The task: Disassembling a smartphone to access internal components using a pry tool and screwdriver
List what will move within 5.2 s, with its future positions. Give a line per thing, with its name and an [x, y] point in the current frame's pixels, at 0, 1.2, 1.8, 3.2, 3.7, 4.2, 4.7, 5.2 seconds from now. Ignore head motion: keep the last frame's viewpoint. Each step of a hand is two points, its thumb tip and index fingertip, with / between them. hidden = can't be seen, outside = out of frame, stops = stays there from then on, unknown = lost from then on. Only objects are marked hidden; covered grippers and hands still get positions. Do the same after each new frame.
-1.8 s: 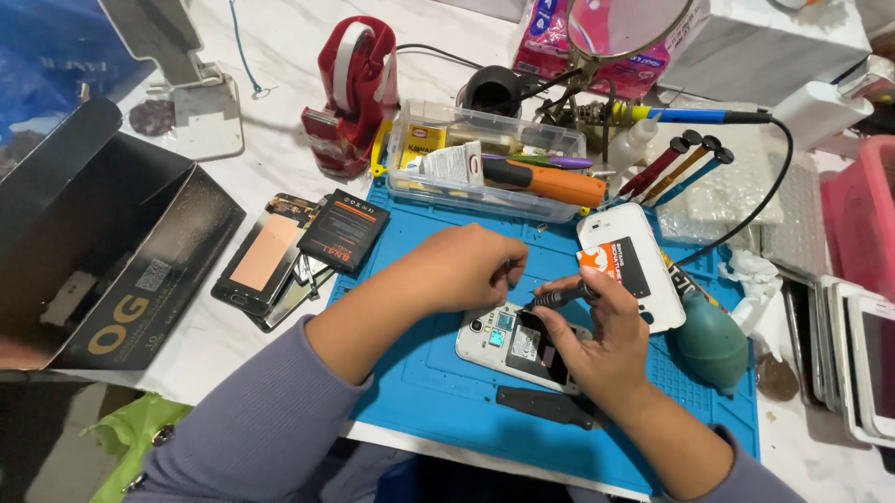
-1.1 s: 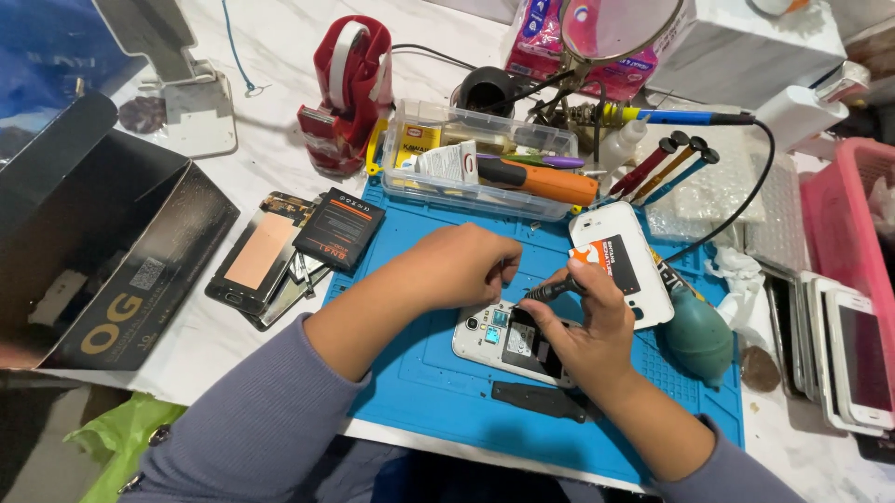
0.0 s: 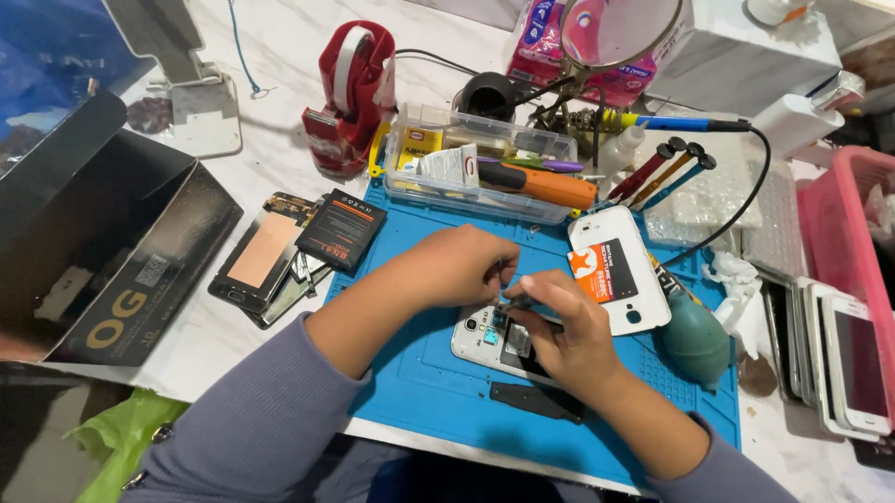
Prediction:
black precision screwdriver: [520, 300] [543, 291] [547, 289] [546, 286] [548, 287] [548, 287] [564, 281] [568, 282]
left hand: [490, 295]/[498, 284] [493, 299]/[504, 284] [494, 298]/[504, 285] [494, 300]/[505, 286] [494, 299]/[505, 285] [494, 299]/[505, 285] [500, 308]/[508, 296] [511, 312]/[513, 305]
right hand: [509, 311]/[522, 278] [537, 303]/[554, 265] [536, 301]/[561, 257] [541, 300]/[559, 255] [548, 300]/[565, 256] [532, 303]/[561, 254] [547, 299]/[586, 251] [548, 300]/[591, 252]

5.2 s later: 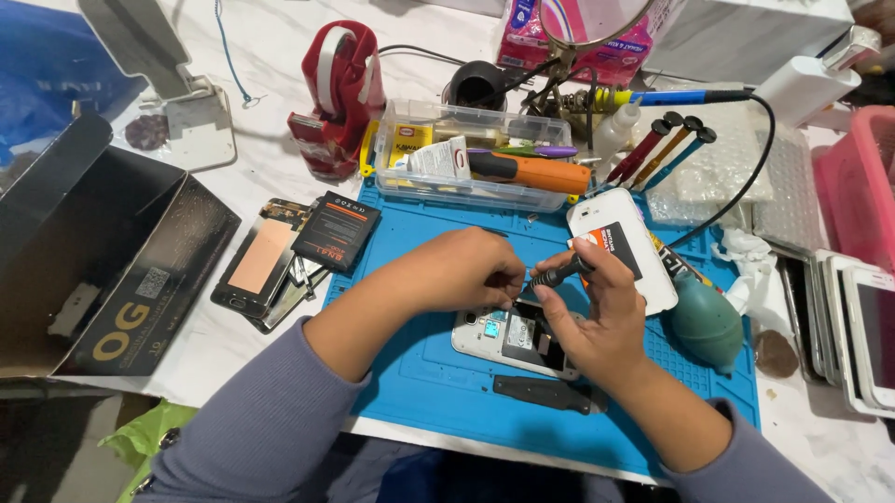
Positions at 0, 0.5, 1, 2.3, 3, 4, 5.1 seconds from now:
black precision screwdriver: [559, 271] [570, 272] [575, 294] [476, 344] [470, 339] [476, 337] [479, 332]
right hand: [542, 290]/[581, 239] [551, 289]/[599, 239] [549, 305]/[609, 262] [460, 353]/[475, 317] [468, 345]/[464, 315] [474, 343]/[477, 310] [477, 341]/[489, 299]

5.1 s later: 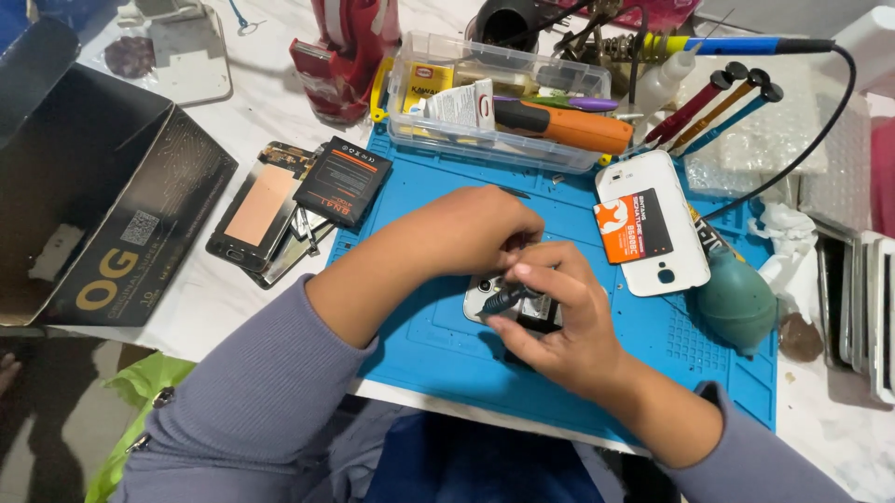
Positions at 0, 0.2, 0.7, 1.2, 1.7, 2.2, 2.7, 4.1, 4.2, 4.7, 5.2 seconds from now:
black precision screwdriver: [503, 299] [505, 293] [505, 297] [498, 305] [496, 315] [498, 320] [494, 314] [621, 263] [630, 263] [634, 260] [650, 269]
left hand: [509, 264]/[518, 256] [509, 262]/[518, 255] [512, 266]/[523, 255] [512, 268]/[525, 253] [512, 267]/[525, 253] [509, 269]/[521, 257] [507, 264]/[521, 258] [466, 313]/[475, 325] [459, 311]/[469, 326] [467, 307]/[461, 319] [495, 314]/[476, 313]
right hand: [498, 308]/[518, 264] [504, 307]/[520, 257] [504, 308]/[513, 264] [495, 314]/[504, 278] [482, 327]/[493, 296] [481, 353]/[488, 330] [486, 344]/[503, 306] [590, 282]/[672, 234] [595, 282]/[684, 231] [598, 279]/[688, 228] [610, 290]/[708, 242]

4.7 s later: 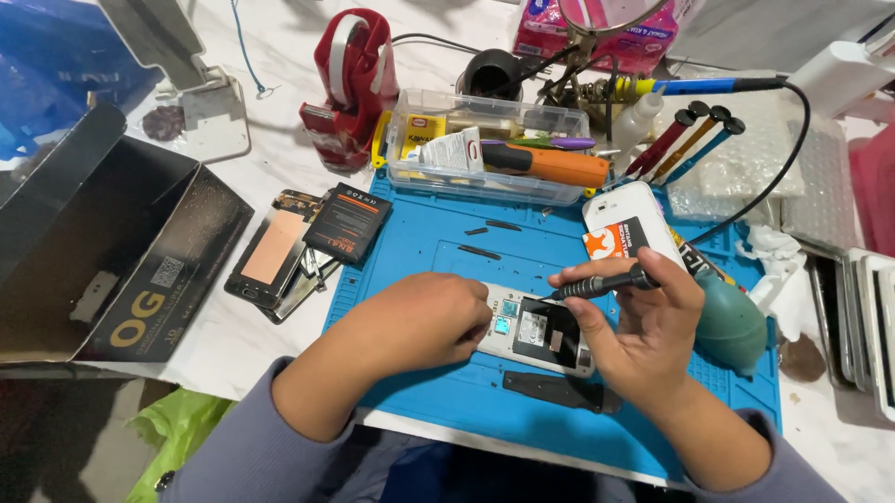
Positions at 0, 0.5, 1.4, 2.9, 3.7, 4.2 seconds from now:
black precision screwdriver: [600, 284] [615, 292] [730, 302] [605, 375] [602, 375] [596, 376]
left hand: [462, 334]/[456, 346] [487, 340]/[470, 340] [521, 371]/[541, 298] [532, 375]/[546, 369] stops
right hand: [573, 303]/[640, 253] [584, 313]/[658, 265] [678, 325]/[804, 270] [579, 385]/[636, 362] [575, 385]/[635, 363] [565, 383]/[620, 363]

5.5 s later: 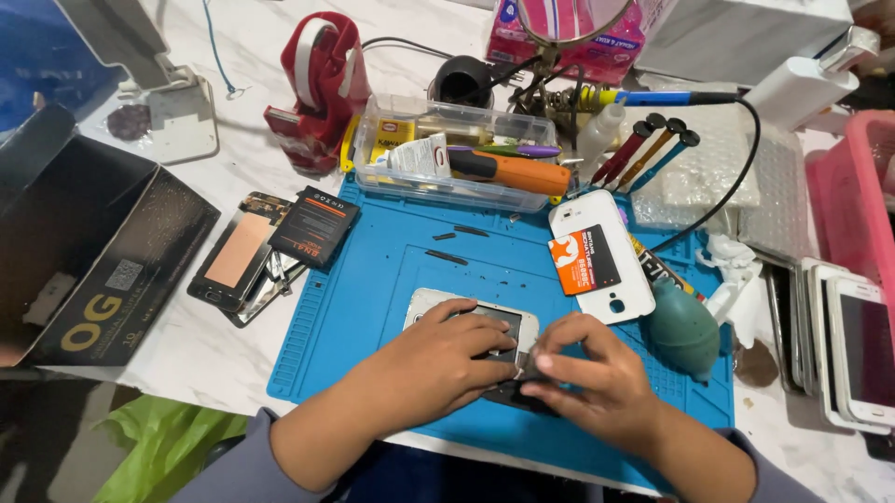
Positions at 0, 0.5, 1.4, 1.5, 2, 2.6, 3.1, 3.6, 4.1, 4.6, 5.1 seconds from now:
black precision screwdriver: [533, 367] [515, 387] [504, 367] [512, 365] [520, 364] stops
left hand: [498, 385]/[510, 374] [496, 369]/[508, 364] [432, 199]/[444, 195] [430, 196]/[442, 189] [451, 301]/[462, 280] [444, 299]/[455, 282] [449, 301]/[459, 283] [452, 295]/[461, 280] [454, 293]/[463, 279] [456, 293]/[462, 279] [448, 298]/[463, 281]
right hand: [531, 390]/[539, 361] [524, 408]/[527, 392] [509, 396]/[498, 353] [513, 389]/[509, 353] [514, 391]/[524, 349] [522, 378]/[524, 342] [530, 374]/[525, 329] [522, 376]/[522, 343] [532, 374]/[521, 345] [524, 381]/[523, 339] [529, 376]/[522, 336]

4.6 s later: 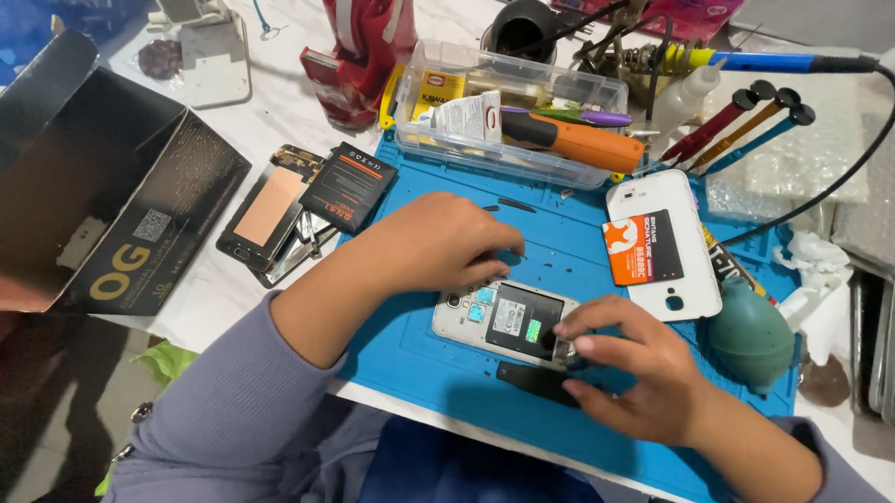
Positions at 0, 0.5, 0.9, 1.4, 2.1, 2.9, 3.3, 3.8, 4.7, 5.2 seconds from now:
black precision screwdriver: [573, 358] [577, 357] [577, 356] [581, 355] [584, 352] [570, 360] [579, 352] [587, 352] [598, 337] [607, 326]
left hand: [502, 274]/[509, 259] [492, 278]/[510, 261] [494, 281]/[511, 260] [494, 293]/[514, 265] [461, 357]/[525, 278] [480, 362]/[531, 286] [486, 361]/[534, 287] [491, 356]/[536, 280] [491, 350]/[561, 266] [495, 348]/[560, 259]
right hand: [573, 379]/[582, 337] [580, 376]/[581, 334] [570, 377]/[586, 332] [579, 370]/[588, 322] [576, 372]/[589, 319] [569, 379]/[574, 332] [567, 378]/[579, 326] [572, 376]/[592, 348] [594, 362]/[609, 324] [603, 360]/[619, 318]

